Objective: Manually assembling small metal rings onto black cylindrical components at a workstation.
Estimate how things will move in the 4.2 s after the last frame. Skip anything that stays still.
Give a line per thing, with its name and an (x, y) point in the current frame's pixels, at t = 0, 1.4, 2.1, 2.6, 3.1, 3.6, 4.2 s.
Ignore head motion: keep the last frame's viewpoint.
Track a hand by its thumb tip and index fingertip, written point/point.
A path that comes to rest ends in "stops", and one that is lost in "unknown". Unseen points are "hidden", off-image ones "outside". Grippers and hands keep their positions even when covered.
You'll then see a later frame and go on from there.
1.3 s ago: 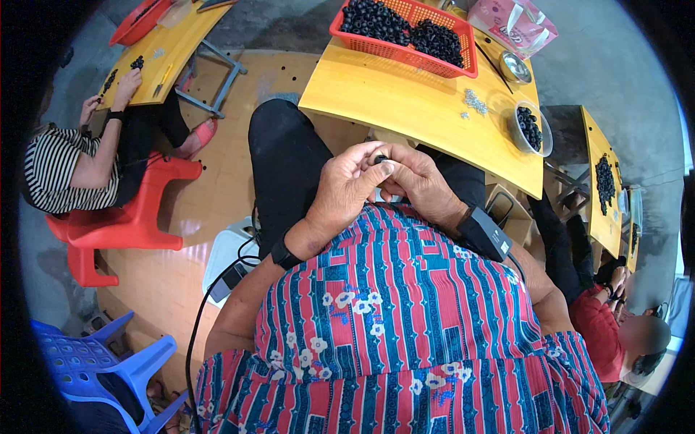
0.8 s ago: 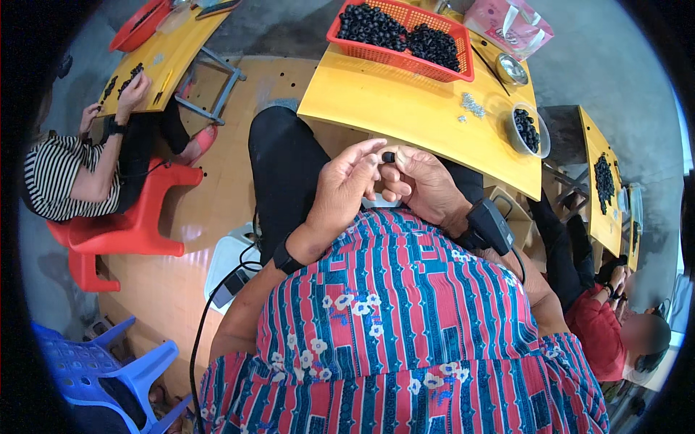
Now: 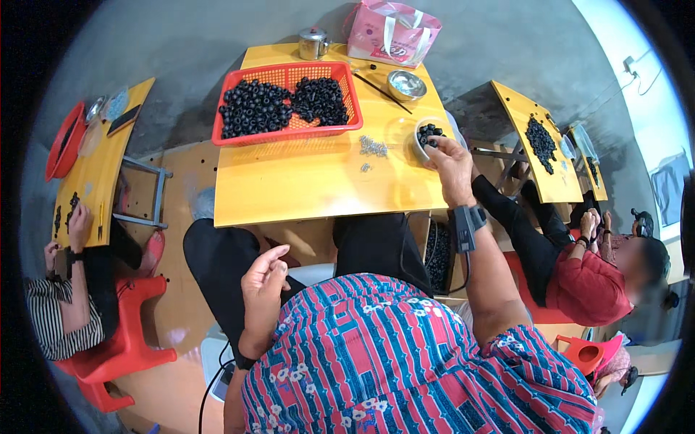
black cylindrical component: hidden hidden (288, 179) (295, 245) (292, 251) (291, 260) (289, 264)
left hand: (283, 263)/(285, 248) (284, 269)/(289, 255) (273, 258)/(272, 232) (289, 253)/(294, 232) (292, 255)/(292, 249) (291, 263)/(287, 260) (290, 268)/(286, 262)
right hand: (426, 147)/(426, 141) (299, 132)/(290, 127) (294, 182)/(286, 178) (301, 237)/(294, 246) (297, 239)/(299, 259) (372, 193)/(374, 189) (374, 189)/(373, 189)

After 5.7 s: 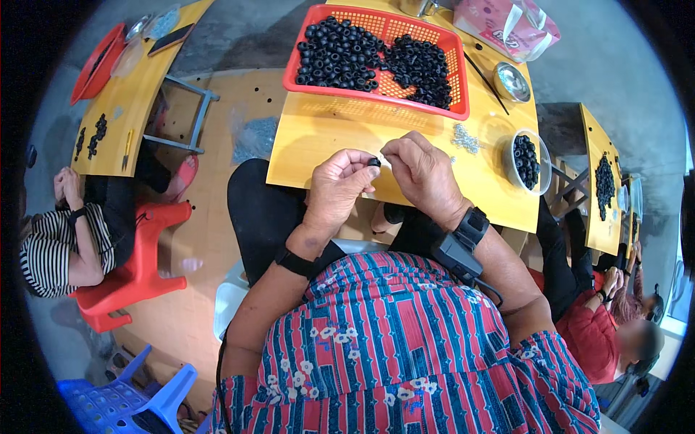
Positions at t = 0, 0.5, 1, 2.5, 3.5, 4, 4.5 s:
black cylindrical component: (374, 163) (371, 176) (372, 172) (379, 180) (360, 191) (373, 195) (369, 196)
small metal ring: (382, 159) (377, 165) (372, 171) (379, 179) (359, 190) (374, 194) (368, 193)
small black plastic insert: hidden hidden hidden (405, 93) (373, 188) (376, 185) (379, 182)
left hand: (374, 167)/(373, 158) (371, 177)/(373, 170) (372, 179)/(373, 168) (380, 187)/(382, 176) (358, 199)/(361, 185) (374, 205)/(375, 188) (370, 202)/(371, 188)
right hand: (395, 162)/(392, 154) (380, 177)/(376, 168) (420, 114)/(415, 106) (411, 100)/(410, 93) (378, 194)/(374, 183) (392, 194)/(385, 184) (384, 188)/(383, 183)

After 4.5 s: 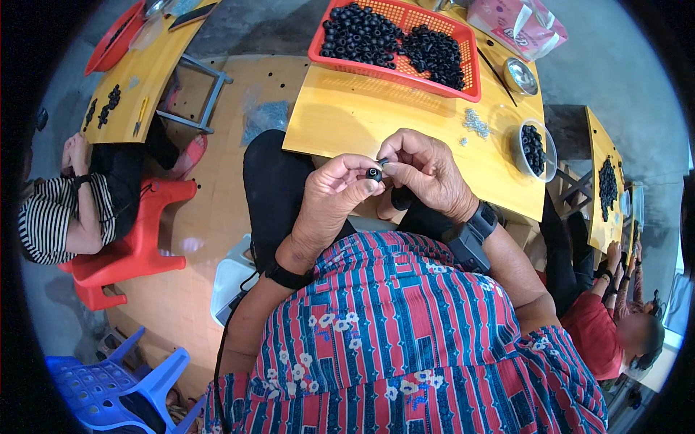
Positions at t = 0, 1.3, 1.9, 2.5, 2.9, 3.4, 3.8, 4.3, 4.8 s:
black cylindrical component: (374, 175) (377, 179) (377, 180) (379, 179) (380, 179) (383, 180) (381, 180) (386, 179) (389, 183)
small black plastic insert: (383, 162) (383, 171) (384, 173) (384, 175) (384, 177) (386, 177) (385, 177) (390, 174) (394, 181)
left hand: (374, 180)/(376, 167) (378, 186)/(374, 177) (379, 187)/(375, 178) (379, 184)/(374, 179) (379, 185)/(375, 180) (384, 186)/(381, 179) (382, 184)/(379, 179) (386, 185)/(383, 178) (387, 190)/(383, 180)

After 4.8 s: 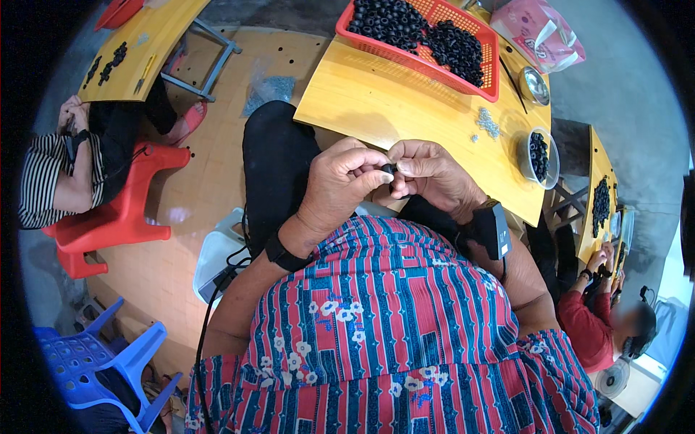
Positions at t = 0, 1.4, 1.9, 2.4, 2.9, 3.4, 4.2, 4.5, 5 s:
black cylindrical component: (389, 169) (390, 171) (403, 160) (547, 151) hidden hidden hidden hidden hidden
black cylindrical component: hidden hidden hidden hidden hidden hidden (429, 112) (410, 136) (398, 152)
left hand: (385, 177)/(383, 165) (403, 181)/(399, 156) (403, 170)/(405, 142) (392, 173)/(398, 150) (384, 165)/(393, 143) (384, 160)/(396, 140) (391, 142)/(397, 134) (389, 143)/(394, 137) (390, 154)/(400, 150)
right hand: (401, 160)/(389, 160) (395, 176)/(384, 177) (407, 164)/(397, 162) (540, 154)/(548, 148) (479, 96)/(480, 88) (418, 70)/(416, 61) (437, 120)/(424, 103) (420, 144)/(405, 130) (410, 159)/(399, 144)

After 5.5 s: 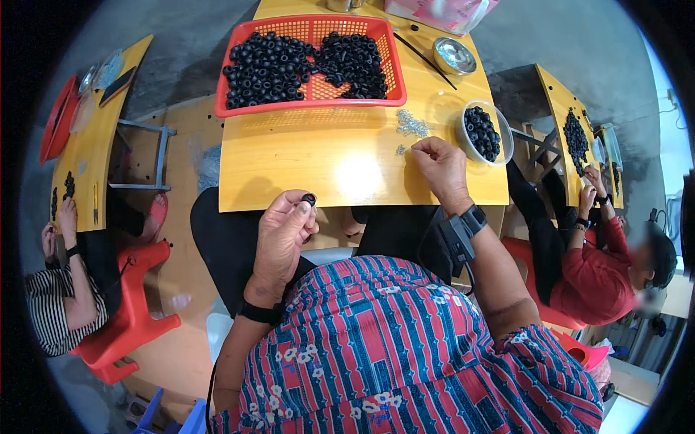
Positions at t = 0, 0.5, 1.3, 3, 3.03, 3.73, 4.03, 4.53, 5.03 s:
black cylindrical component: (308, 200) (308, 202) (308, 205) (302, 210) stops
small clump of metal rings: (401, 150) (401, 148) (399, 162) (394, 162) (395, 160) (387, 161) stops
right hand: (415, 153)/(414, 153) (410, 147)/(410, 148) (411, 162)/(409, 158) (407, 164)/(406, 162) (408, 162)/(407, 160) (408, 154)/(408, 152) (400, 160)/(401, 157) (396, 163)/(397, 162) (393, 163)/(394, 160)

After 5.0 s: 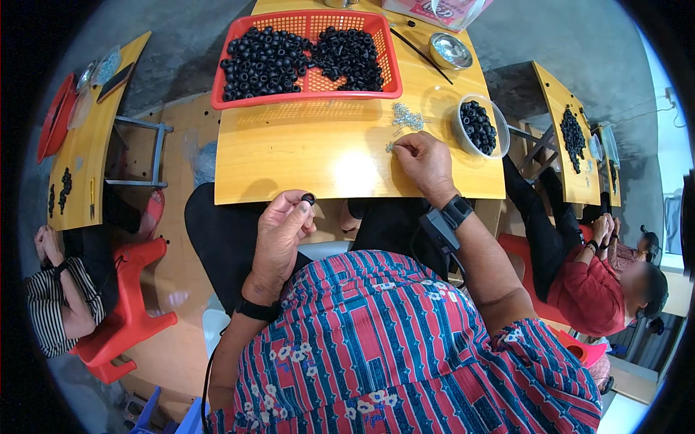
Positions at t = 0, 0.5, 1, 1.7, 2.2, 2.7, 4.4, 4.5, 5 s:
small clump of metal rings: (390, 148) (390, 146) (390, 151) (390, 149) (393, 150) (388, 168) (382, 167) (382, 167) (375, 154)
right hand: (400, 149)/(402, 147) (401, 147)/(390, 141) (400, 148)/(394, 144) (400, 154)/(402, 152) (403, 152)/(404, 151) (412, 151)/(413, 149) (393, 170)/(393, 167) (396, 167)/(394, 164) (405, 151)/(403, 144)

